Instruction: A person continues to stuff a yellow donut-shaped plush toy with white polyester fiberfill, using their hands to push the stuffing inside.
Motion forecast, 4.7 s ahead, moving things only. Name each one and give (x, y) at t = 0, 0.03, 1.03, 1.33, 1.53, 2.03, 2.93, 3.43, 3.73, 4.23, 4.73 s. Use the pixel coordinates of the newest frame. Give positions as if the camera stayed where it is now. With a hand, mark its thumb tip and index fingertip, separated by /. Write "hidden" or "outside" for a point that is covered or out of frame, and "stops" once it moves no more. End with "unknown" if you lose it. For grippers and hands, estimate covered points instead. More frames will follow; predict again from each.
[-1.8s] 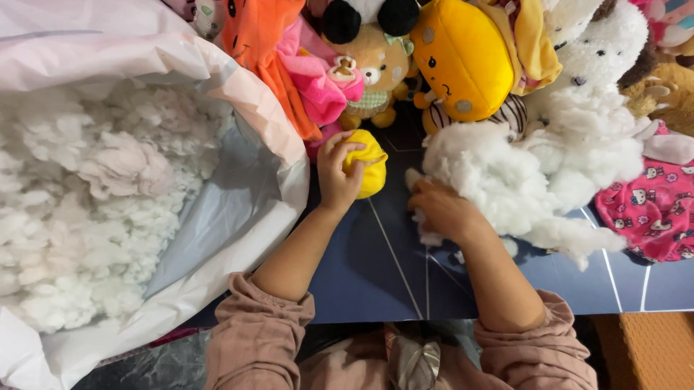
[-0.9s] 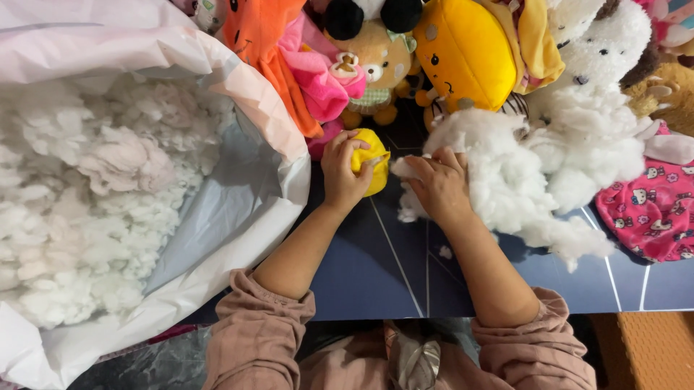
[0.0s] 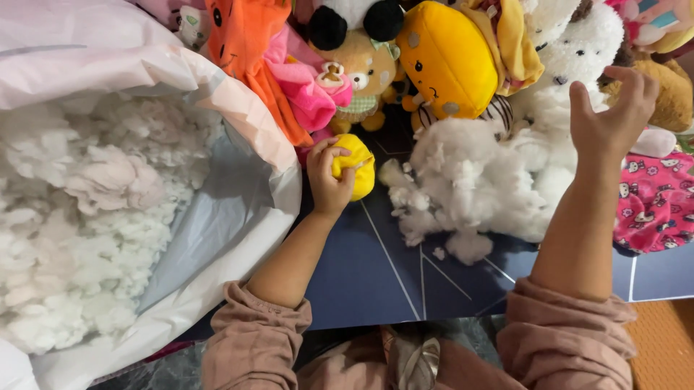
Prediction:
pinkish-white clump of fiberfill: (551, 113) (551, 113) (605, 48) (453, 129) (397, 167) (371, 178) (385, 185) (394, 179) (391, 180) (355, 195) (368, 196)
left hand: (349, 165)/(347, 157) (349, 166)/(347, 157) (359, 159)/(349, 155) (350, 165)/(348, 153) (337, 166)/(342, 154) (333, 166)/(336, 154) (337, 155)/(334, 156) (349, 155)/(345, 161) (352, 156)/(353, 165) (354, 158)/(353, 166) (360, 162)/(360, 167)
right hand: (575, 86)/(600, 73) (577, 84)/(614, 66) (624, 47)/(660, 25) (458, 124)/(479, 93) (405, 157)/(409, 108) (354, 217)/(352, 158) (354, 228)/(363, 175) (389, 173)/(383, 153) (398, 167)/(397, 147) (349, 208)/(349, 184) (366, 184)/(367, 174)

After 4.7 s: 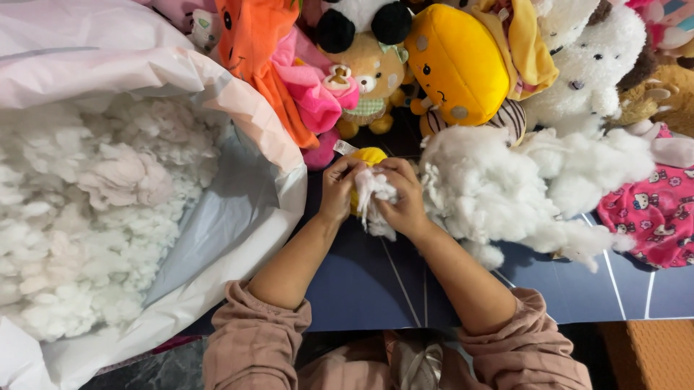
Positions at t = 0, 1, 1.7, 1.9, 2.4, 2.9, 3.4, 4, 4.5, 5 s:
small yellow donut plush toy: (367, 173) (357, 173) (364, 169) (367, 170) (372, 174) (362, 162) (367, 162) (381, 173) (377, 169) (368, 161)
pinkish-white clump of fiberfill: (375, 197) (388, 195) (385, 206) (387, 208) (394, 213) (383, 194) (378, 198) (390, 212) (389, 208) (374, 202)
left hand: (368, 163)/(368, 168) (378, 169)/(371, 180) (380, 173)/(373, 185) (385, 181)/(380, 191) (399, 191)/(393, 196) (358, 163)/(353, 171) (371, 165)/(365, 176) (391, 184)/(384, 192) (389, 179)/(383, 187) (362, 163)/(360, 174)
right hand: (373, 185)/(374, 176) (377, 188)/(392, 164) (375, 183)/(386, 180) (373, 189)/(396, 149) (377, 185)/(392, 156) (387, 173)/(392, 155) (378, 183)/(389, 181) (383, 193)/(392, 162) (395, 190)/(408, 156) (366, 190)/(377, 178)

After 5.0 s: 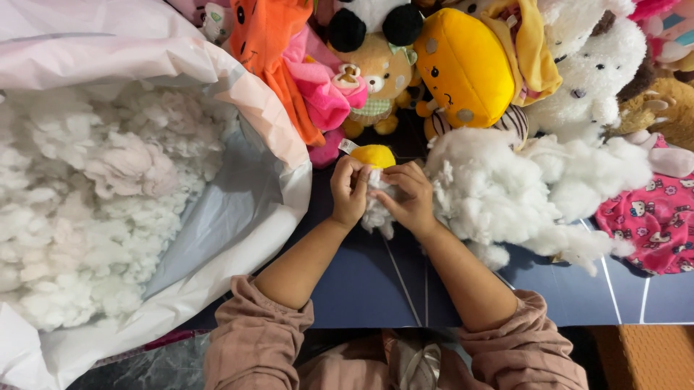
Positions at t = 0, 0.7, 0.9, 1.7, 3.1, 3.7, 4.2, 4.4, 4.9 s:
small yellow donut plush toy: (373, 163) (376, 173) (382, 175) (378, 170) (381, 168) (373, 170) (378, 172) (374, 171) (381, 174)
pinkish-white clump of fiberfill: (377, 204) (393, 219) (397, 224) (389, 210) (396, 204) (385, 175) (398, 167) (389, 166) (404, 164)
left hand: (367, 164)/(364, 176) (398, 194)/(388, 201) (406, 202)/(395, 208) (376, 177)/(368, 189) (379, 191)/(386, 151) (374, 177)/(367, 136) (385, 171)/(372, 149) (377, 164)/(366, 148) (394, 189)/(383, 165)
right hand: (370, 191)/(381, 180) (384, 191)/(387, 157) (382, 185)/(401, 152) (383, 213)/(387, 143) (390, 182)/(395, 141) (385, 178)/(383, 158) (412, 172)/(402, 159) (396, 182)/(387, 166) (399, 169)/(402, 160)

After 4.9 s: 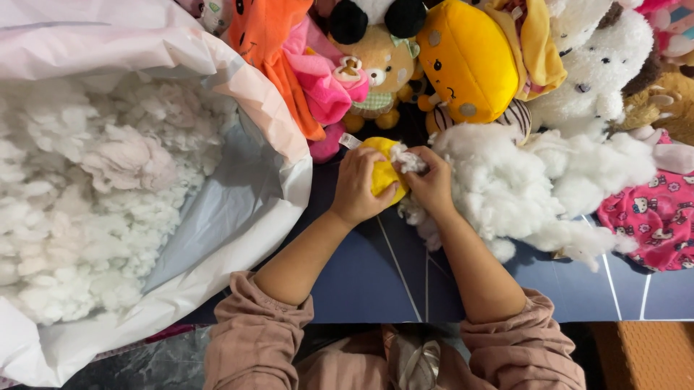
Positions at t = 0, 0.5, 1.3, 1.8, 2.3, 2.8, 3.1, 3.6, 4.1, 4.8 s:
pinkish-white clump of fiberfill: (407, 159) (406, 161) (393, 163) (409, 160) (401, 163) (410, 158) (412, 157) (409, 158) (396, 169) (394, 162)
left hand: (396, 184)/(385, 160) (386, 175)/(380, 163) (365, 169)/(368, 162) (384, 160)/(385, 167) (387, 167)/(385, 168) (392, 175)/(389, 170) (379, 181)/(391, 165) (384, 167)/(385, 166) (396, 170)/(390, 172) (383, 164)/(378, 166)
right hand: (401, 165)/(405, 155) (405, 165)/(409, 154) (395, 165)/(392, 149) (406, 160)/(424, 125) (404, 162)/(398, 146) (406, 158)/(411, 147) (408, 154)/(415, 145) (405, 156)/(417, 152) (395, 185)/(380, 174) (398, 163)/(396, 157)

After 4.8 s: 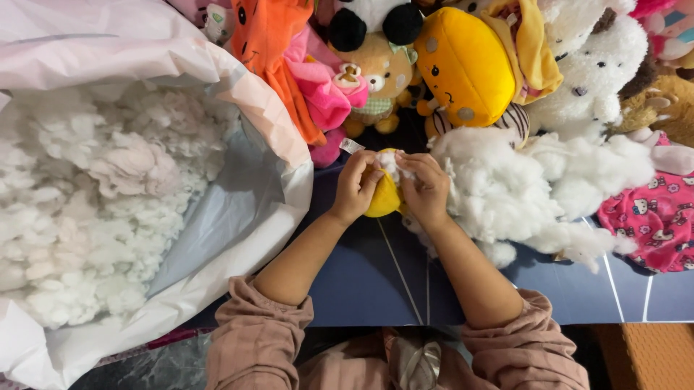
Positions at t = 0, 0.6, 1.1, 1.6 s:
left hand: (383, 168)/(378, 170) (375, 162)/(373, 164) (368, 159)/(367, 163) (369, 161)/(368, 164)
right hand: (397, 166)/(395, 160) (368, 194)/(379, 197) (397, 174)/(396, 161) (389, 171)/(386, 165)

